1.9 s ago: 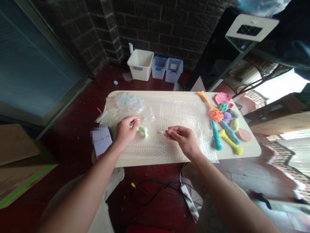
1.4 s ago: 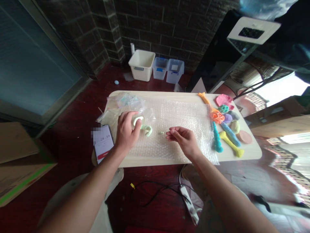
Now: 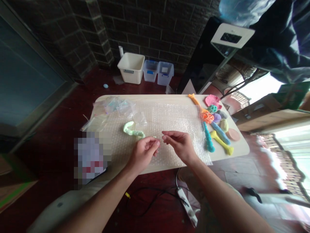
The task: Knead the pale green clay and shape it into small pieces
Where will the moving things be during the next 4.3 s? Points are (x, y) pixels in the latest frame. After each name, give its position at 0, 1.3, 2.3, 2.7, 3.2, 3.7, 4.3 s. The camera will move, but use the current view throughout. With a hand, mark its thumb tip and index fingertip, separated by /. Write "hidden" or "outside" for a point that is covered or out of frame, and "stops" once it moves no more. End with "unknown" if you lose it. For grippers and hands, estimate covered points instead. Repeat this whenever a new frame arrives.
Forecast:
small beaded pale green clay piece: (155, 137) (155, 137) (155, 137) (155, 137) (155, 137) (153, 137) (149, 137)
left hand: (161, 143)/(162, 145) (160, 142)/(163, 145) (149, 139)/(151, 139) (154, 140)/(155, 136) (156, 138)/(157, 139) (153, 138)/(155, 137) (149, 138)/(151, 137)
right hand: (163, 136)/(162, 134) (159, 146)/(157, 143) (166, 135)/(166, 135) (170, 133)/(171, 136) (171, 135)/(171, 136) (163, 134)/(159, 132) (156, 135)/(156, 132)

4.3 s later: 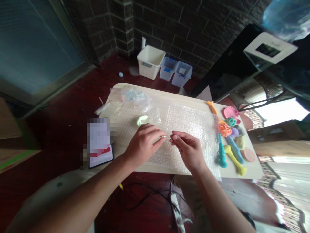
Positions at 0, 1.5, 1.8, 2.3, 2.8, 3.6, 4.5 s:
small beaded pale green clay piece: (164, 137) (170, 141) (171, 141) (172, 141) stops
left hand: (165, 137)/(167, 137) (171, 142)/(172, 142) (171, 142)/(172, 142) (171, 142)/(173, 141) (170, 141)/(173, 139) (170, 141)/(173, 141) (172, 142)/(174, 141)
right hand: (174, 137)/(173, 133) (175, 144)/(175, 140) (174, 144)/(175, 140) (175, 143)/(174, 141) (175, 143)/(174, 138) (174, 144)/(173, 142) (175, 143)/(174, 143)

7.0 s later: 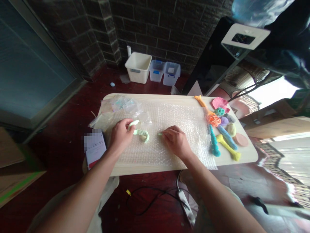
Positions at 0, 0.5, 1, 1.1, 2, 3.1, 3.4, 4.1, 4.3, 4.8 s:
long pale green clay strip: (139, 132) (144, 138) (149, 152) (150, 154) (144, 148) (145, 148) stops
left hand: (134, 126)/(134, 121) (146, 126)/(146, 126) (158, 137)/(160, 135) (160, 139)/(161, 136) (160, 140)/(159, 144) (159, 141)/(160, 142) (158, 140)/(159, 143) (161, 143)/(159, 140) stops
right hand: (165, 135)/(161, 135) (168, 132)/(167, 131) (161, 140)/(159, 135) (161, 140)/(159, 136) (161, 143)/(159, 143) (160, 145)/(158, 141) (160, 143)/(157, 142) (160, 142)/(160, 140) (160, 143)/(161, 142) (161, 144)/(160, 142)

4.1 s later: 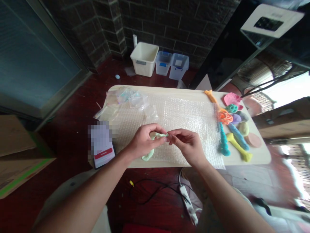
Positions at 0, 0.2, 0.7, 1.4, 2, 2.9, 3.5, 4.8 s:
left hand: (168, 138)/(166, 135) (168, 139)/(166, 136) (168, 138)/(166, 136) (168, 139)/(165, 136) (167, 139)/(165, 138) (167, 139)/(164, 138) (168, 139)/(165, 137) (157, 126)/(159, 127)
right hand: (168, 137)/(167, 135) (167, 139)/(168, 138) (168, 140)/(167, 137) (167, 140)/(168, 139) (167, 141)/(165, 140) (168, 141)/(165, 139) (169, 142)/(166, 141) (180, 126)/(178, 126)

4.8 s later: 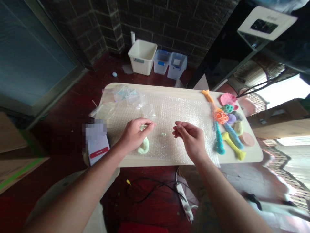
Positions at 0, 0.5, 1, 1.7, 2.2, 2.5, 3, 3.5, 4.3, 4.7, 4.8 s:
long pale green clay strip: (144, 141) (143, 137) (139, 125) stops
small beaded pale green clay piece: (163, 134) (163, 134) (163, 134) (166, 131) (161, 129) (160, 129) (159, 129) (162, 124) (163, 124) (167, 127) (168, 127)
left hand: (154, 124)/(156, 126) (148, 120)/(149, 116) (163, 134)/(166, 132) (165, 132)/(167, 133) (162, 131)/(164, 129) (161, 130)/(164, 130) (160, 131)/(163, 130) (164, 126)/(164, 124) (164, 123)/(165, 121) (171, 128)/(171, 127) (171, 129)/(171, 127)
right hand: (177, 125)/(175, 124) (177, 128)/(177, 128) (175, 131)/(176, 133) (177, 128)/(177, 132) (171, 130)/(171, 126) (171, 125)/(170, 125) (174, 123)/(170, 124) (173, 129)/(173, 126) (173, 127)/(172, 132) (173, 129)/(174, 127) (173, 130)/(174, 128)

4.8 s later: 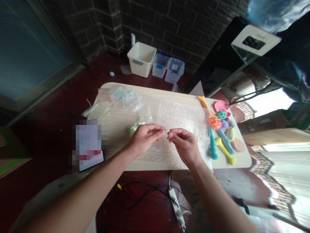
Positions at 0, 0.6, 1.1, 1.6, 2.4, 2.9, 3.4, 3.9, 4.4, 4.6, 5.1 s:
right hand: (169, 135)/(171, 132) (172, 135)/(171, 130) (175, 133)/(173, 133) (173, 132)/(172, 132) (173, 133)/(172, 133) (171, 135)/(172, 133) (171, 133)/(170, 131) (170, 134)/(171, 134) (167, 138)/(167, 135) (166, 138)/(167, 136) (165, 138)/(165, 137)

